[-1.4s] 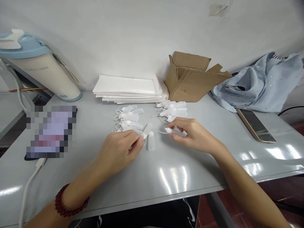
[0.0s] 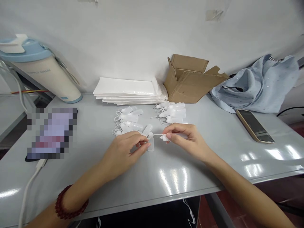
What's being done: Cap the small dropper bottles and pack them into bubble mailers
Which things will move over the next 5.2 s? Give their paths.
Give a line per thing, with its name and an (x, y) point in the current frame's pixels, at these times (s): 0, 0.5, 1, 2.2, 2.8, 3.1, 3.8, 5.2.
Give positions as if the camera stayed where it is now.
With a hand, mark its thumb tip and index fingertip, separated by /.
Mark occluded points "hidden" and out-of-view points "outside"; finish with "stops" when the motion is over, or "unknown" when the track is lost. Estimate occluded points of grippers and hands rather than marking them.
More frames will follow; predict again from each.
small translucent dropper bottle: (174, 137) (173, 139) (170, 141) (168, 144) (167, 147) (167, 148) (167, 145) (168, 148)
left hand: (148, 144)/(148, 145) (148, 143)/(150, 148) (149, 143)/(154, 150) (150, 146)/(150, 156) (152, 149)/(151, 161) (151, 150)/(149, 162) (153, 147)/(154, 151) (152, 151)/(150, 160)
right hand: (166, 134)/(164, 139) (165, 136)/(162, 141) (165, 136)/(159, 142) (161, 140)/(157, 145) (159, 145)/(157, 146) (157, 146)/(157, 147) (157, 141)/(156, 141) (159, 145)/(159, 145)

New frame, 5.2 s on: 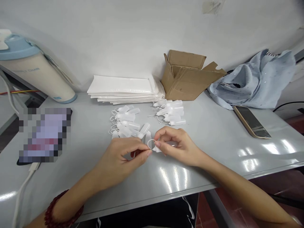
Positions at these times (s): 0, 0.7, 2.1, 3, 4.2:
small translucent dropper bottle: (165, 147) (133, 120) (128, 118) stops
small translucent dropper bottle: (175, 118) (174, 118) (163, 120) (161, 127) (159, 128)
left hand: (149, 150)/(147, 159) (124, 121)/(121, 121) (141, 134)/(142, 135) (137, 129)/(141, 140) (143, 134)/(146, 141)
right hand: (155, 144)/(156, 144) (168, 122)/(167, 122) (171, 115)/(166, 116) (168, 119)/(163, 123) (166, 122)/(161, 126)

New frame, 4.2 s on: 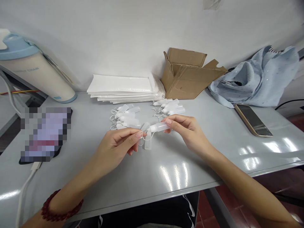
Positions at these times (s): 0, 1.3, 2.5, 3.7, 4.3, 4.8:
small translucent dropper bottle: (159, 127) (159, 130) (160, 128) (158, 130) (156, 133) (155, 135)
left hand: (143, 133)/(146, 140) (142, 138)/(140, 152) (140, 137)/(146, 136) (142, 139)/(147, 138) (140, 139)/(144, 144) (150, 147)/(146, 150)
right hand: (166, 120)/(161, 125) (166, 123)/(163, 131) (166, 121)/(162, 129) (165, 124)/(160, 129) (164, 128)/(158, 132) (161, 131)/(156, 130)

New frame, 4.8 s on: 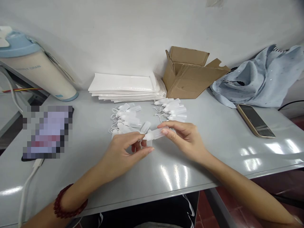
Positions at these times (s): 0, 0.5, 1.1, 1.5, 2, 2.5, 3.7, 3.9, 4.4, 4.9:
small translucent dropper bottle: (155, 134) (140, 124) (135, 125) stops
small translucent dropper bottle: hidden (176, 122) (176, 122) (172, 125) (166, 139) (166, 139) (170, 151) (169, 149) (167, 150) (162, 138)
left hand: (151, 146)/(147, 149) (129, 123)/(128, 133) (128, 121)/(125, 119) (135, 129)/(135, 131) (141, 134)/(142, 140) (144, 138)/(145, 147) (150, 146)/(152, 156) (151, 148)/(153, 158) (151, 150)/(152, 161) (145, 138)/(147, 143)
right hand: (162, 130)/(157, 130) (172, 116)/(172, 106) (170, 127)/(170, 126) (167, 127)/(164, 123) (161, 141)/(156, 137) (161, 142)/(156, 138) (164, 152)/(153, 152) (167, 147)/(157, 149) (166, 146)/(157, 152) (158, 139)/(156, 139)

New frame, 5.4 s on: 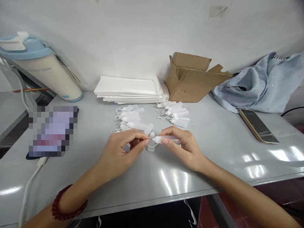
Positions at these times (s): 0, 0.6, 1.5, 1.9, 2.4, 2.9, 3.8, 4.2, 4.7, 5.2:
small translucent dropper bottle: (168, 140) (167, 145) (136, 121) stops
small translucent dropper bottle: (182, 135) (182, 135) (182, 135) (182, 135) (181, 135) (178, 133) (174, 142) stops
left hand: (147, 140)/(149, 145) (147, 145)/(149, 152) (125, 119)/(120, 129) (123, 117)/(117, 126) (123, 115)/(115, 126) (132, 126)/(130, 134) (147, 138)/(149, 138) (149, 142)/(152, 146) stops
right hand: (163, 140)/(159, 141) (161, 144)/(160, 145) (180, 116)/(174, 110) (177, 118)/(175, 119) (175, 135)/(177, 131) (175, 136)/(174, 134) (168, 144)/(161, 142) (167, 144)/(160, 142) stops

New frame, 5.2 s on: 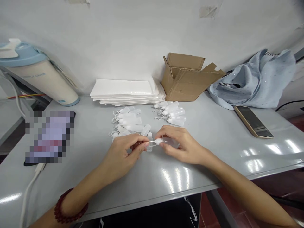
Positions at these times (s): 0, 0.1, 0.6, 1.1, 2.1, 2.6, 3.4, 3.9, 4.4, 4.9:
small translucent dropper bottle: (168, 142) (168, 143) (166, 147) (168, 151) (167, 145) (167, 146) (160, 138) (160, 140) (160, 137) (151, 134)
left hand: (147, 143)/(150, 148) (147, 143)/(150, 147) (148, 146)/(152, 150) (150, 152)/(152, 159) (149, 148)/(152, 154) (150, 149)/(152, 156) (145, 141)/(148, 144) (144, 145)/(148, 151) (145, 147)/(149, 149) (141, 144)/(138, 152)
right hand: (163, 144)/(155, 143) (162, 145)/(154, 143) (160, 149)/(153, 149) (162, 156)/(156, 151) unknown

